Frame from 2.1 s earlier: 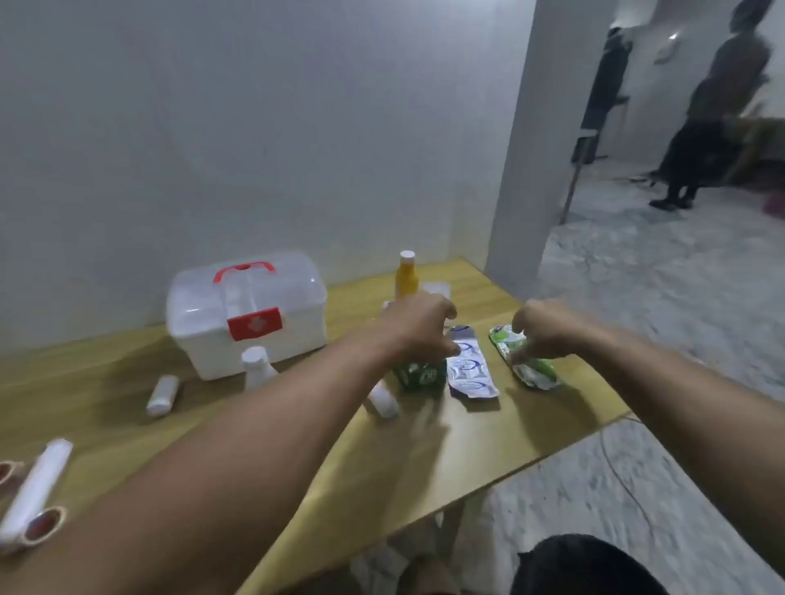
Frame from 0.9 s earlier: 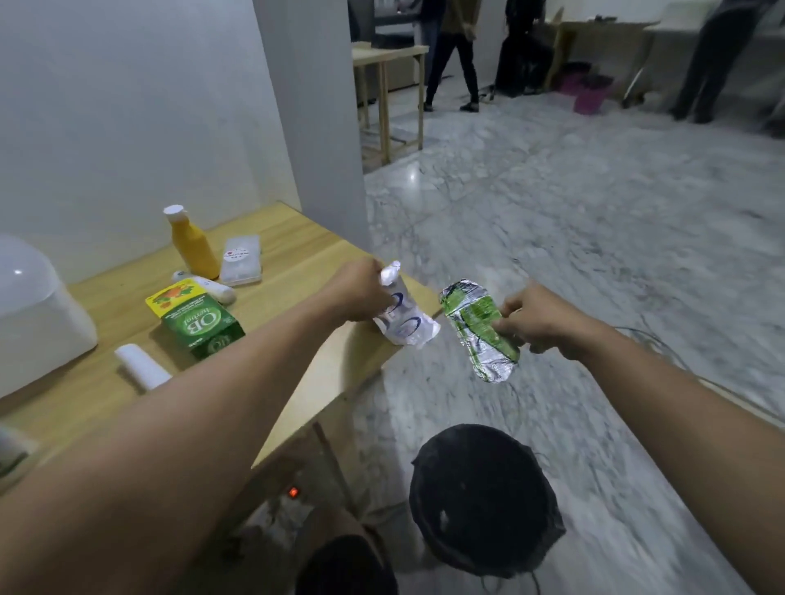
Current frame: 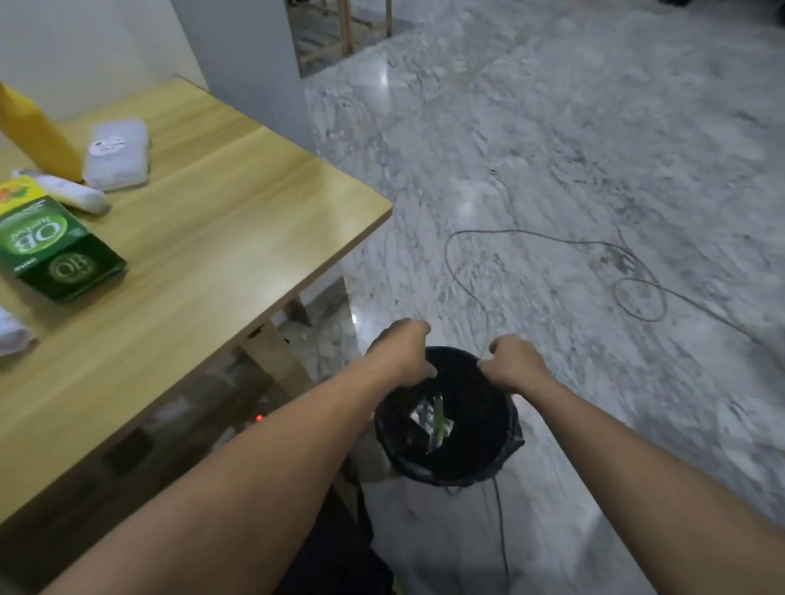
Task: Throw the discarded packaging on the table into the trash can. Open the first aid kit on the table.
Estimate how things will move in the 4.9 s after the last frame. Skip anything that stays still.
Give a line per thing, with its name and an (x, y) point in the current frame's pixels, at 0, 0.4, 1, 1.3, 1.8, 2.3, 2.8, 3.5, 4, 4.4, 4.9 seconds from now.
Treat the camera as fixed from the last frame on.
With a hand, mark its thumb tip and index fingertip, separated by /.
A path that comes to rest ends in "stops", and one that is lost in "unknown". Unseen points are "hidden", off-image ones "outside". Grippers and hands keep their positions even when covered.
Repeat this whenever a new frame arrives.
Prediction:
left hand: (435, 370)/(425, 329) (452, 251)/(429, 232) outside outside outside outside outside outside outside outside outside
right hand: (484, 365)/(490, 366) (432, 238)/(435, 233) outside outside outside outside outside outside outside outside outside

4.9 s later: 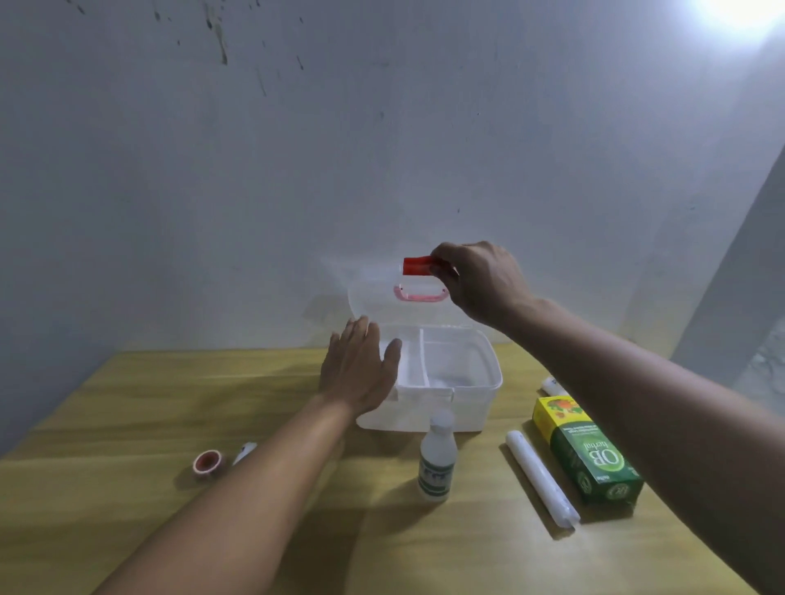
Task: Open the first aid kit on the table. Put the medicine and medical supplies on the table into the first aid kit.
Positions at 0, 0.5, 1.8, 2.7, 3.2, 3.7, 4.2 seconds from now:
translucent first aid kit with red latch and handle: (424, 362) (427, 355) (421, 345) stops
green and yellow medicine box: (586, 449) (586, 449) (507, 341) (440, 362) (434, 369) stops
yellow bottle with white cap: (582, 361) (582, 361) (582, 361) (582, 361) (582, 361) (582, 361) (576, 377)
left hand: (396, 336)/(375, 319) (416, 359)/(379, 324) (426, 355)/(403, 327) (419, 354)/(394, 319) (420, 353)/(393, 321) (420, 353)/(393, 323) (419, 354)/(409, 328)
right hand: (429, 260)/(432, 254) (431, 263)/(425, 229) (503, 351)/(507, 316) (449, 382)/(444, 344) (439, 378)/(438, 350) (513, 434)/(530, 428) (589, 342)/(583, 326)

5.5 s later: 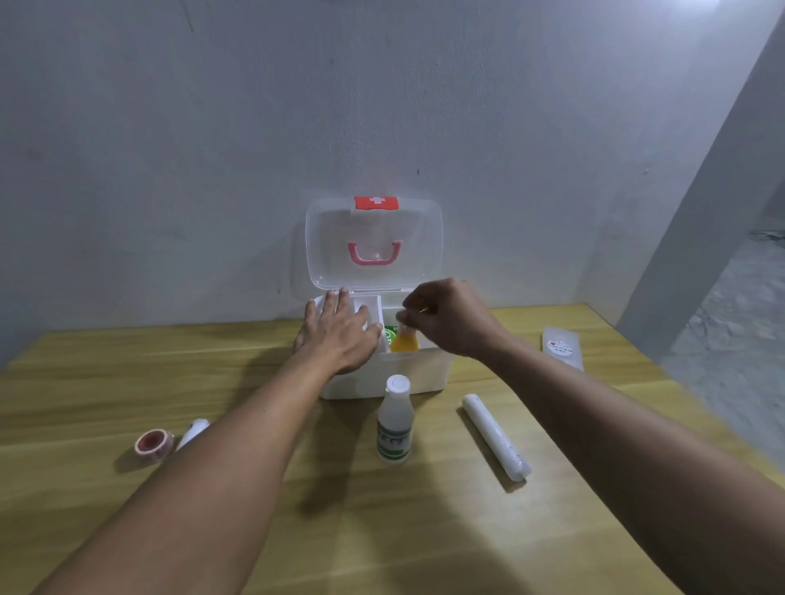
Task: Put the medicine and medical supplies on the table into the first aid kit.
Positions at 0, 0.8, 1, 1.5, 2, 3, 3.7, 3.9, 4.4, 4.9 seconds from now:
flat clear plastic case: (562, 348) (479, 278) (427, 298) (399, 320) (402, 321) hidden hidden hidden hidden hidden
white bottle with green label: (395, 421) (395, 421) (395, 421) (395, 421) (395, 421) (435, 313) (432, 323) stops
long white bandage roll: (495, 437) (495, 437) (495, 437) (495, 437) (495, 437) (495, 437) (495, 437) (495, 437) (486, 371) hidden
white bandage roll with printed wrap: (528, 369) (528, 369) (528, 369) (528, 369) (528, 369) (528, 369) (532, 381) (511, 405) (505, 370) hidden
right hand: (399, 314)/(404, 305) (486, 293)/(506, 273) (446, 306)/(445, 262) (414, 341)/(399, 303) (418, 304)/(409, 296) (440, 288)/(444, 286) (503, 362)/(495, 350) (486, 377)/(476, 378) (469, 337)/(463, 314) (426, 323)/(433, 308)

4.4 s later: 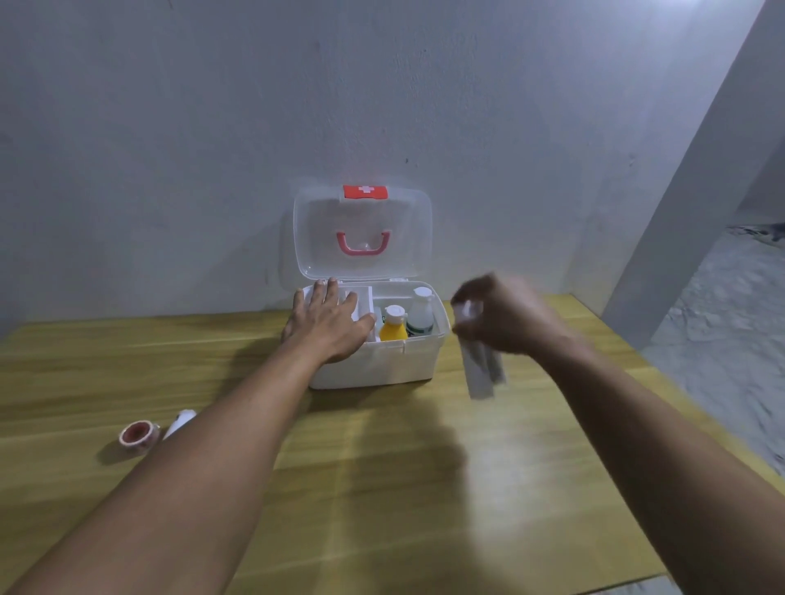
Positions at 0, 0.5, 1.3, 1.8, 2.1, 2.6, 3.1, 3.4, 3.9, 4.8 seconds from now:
red and white tape roll: (139, 437) hidden hidden hidden hidden (158, 417) hidden hidden hidden (324, 275)
red and white tape roll: hidden hidden (187, 494) (187, 494) (187, 494) (187, 494) (187, 494) (203, 470) (245, 374) (332, 308)
left hand: (369, 310)/(352, 285) (368, 310)/(352, 287) (282, 302)/(281, 303) (156, 437)/(145, 420) (148, 431)/(159, 412) (165, 420)/(169, 405) (194, 471)/(210, 457) (159, 526)/(201, 490) (242, 367)/(262, 361) (334, 299)/(330, 265)
right hand: (457, 325)/(451, 303) (414, 312)/(422, 297) (387, 316)/(387, 287) (384, 317)/(389, 290) (385, 317)/(389, 291) (389, 317)/(390, 294) (389, 318)/(391, 294) (387, 318)/(393, 296) stops

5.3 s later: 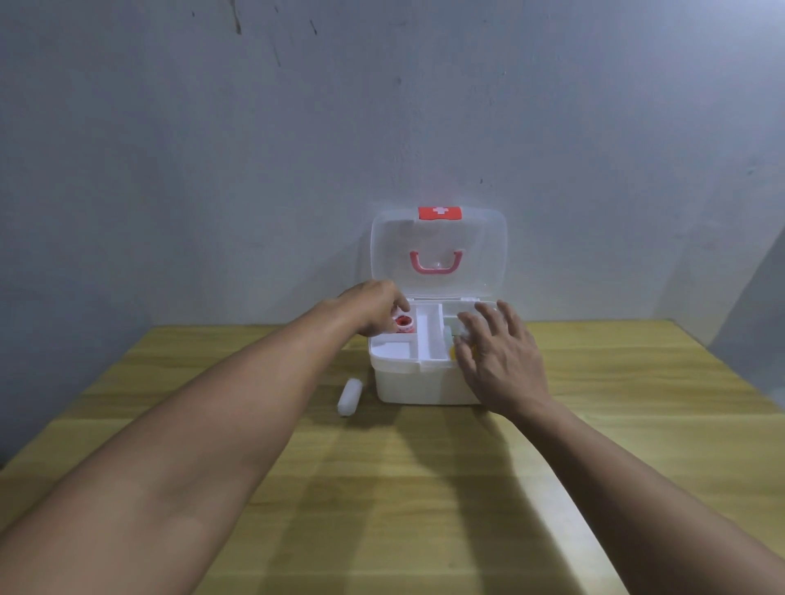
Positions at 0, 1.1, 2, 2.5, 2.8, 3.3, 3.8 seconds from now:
red and white tape roll: (404, 324) (404, 350) stops
long white bandage roll: (266, 449) (266, 449) (268, 450) (315, 397) (341, 367) (392, 289) (430, 336)
left hand: (399, 328)/(407, 304) (386, 339)/(394, 318) (296, 431)/(283, 406) (323, 394)/(334, 396) (359, 382)/(341, 398) (405, 317)/(391, 312) (443, 294)/(442, 307)

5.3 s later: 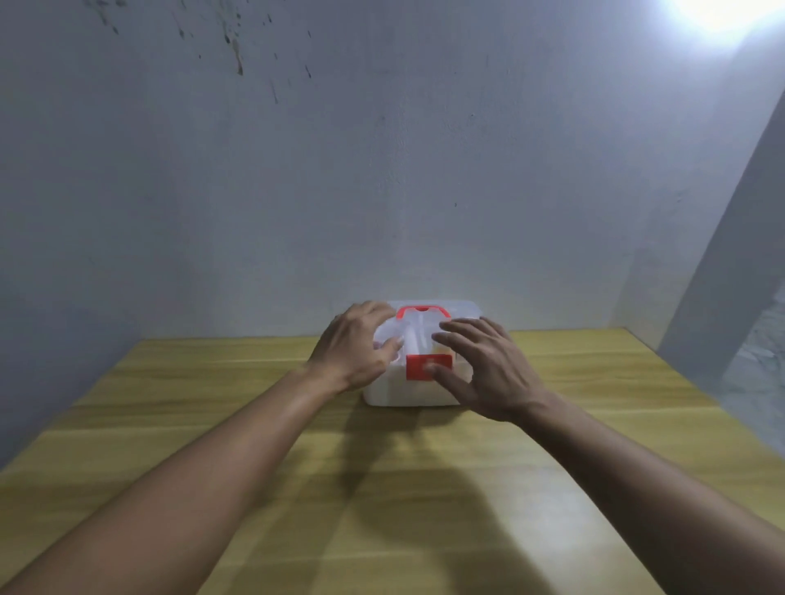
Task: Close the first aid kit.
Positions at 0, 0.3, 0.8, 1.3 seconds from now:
translucent first aid kit with red latch and handle: (421, 351) (422, 353) (422, 351) (417, 331)
left hand: (399, 337)/(394, 312) (411, 369)/(396, 316) (414, 369)/(397, 316) (408, 344)/(393, 298)
right hand: (431, 364)/(438, 340) (439, 371)/(445, 324) (444, 379)/(447, 334) (435, 345)/(437, 304)

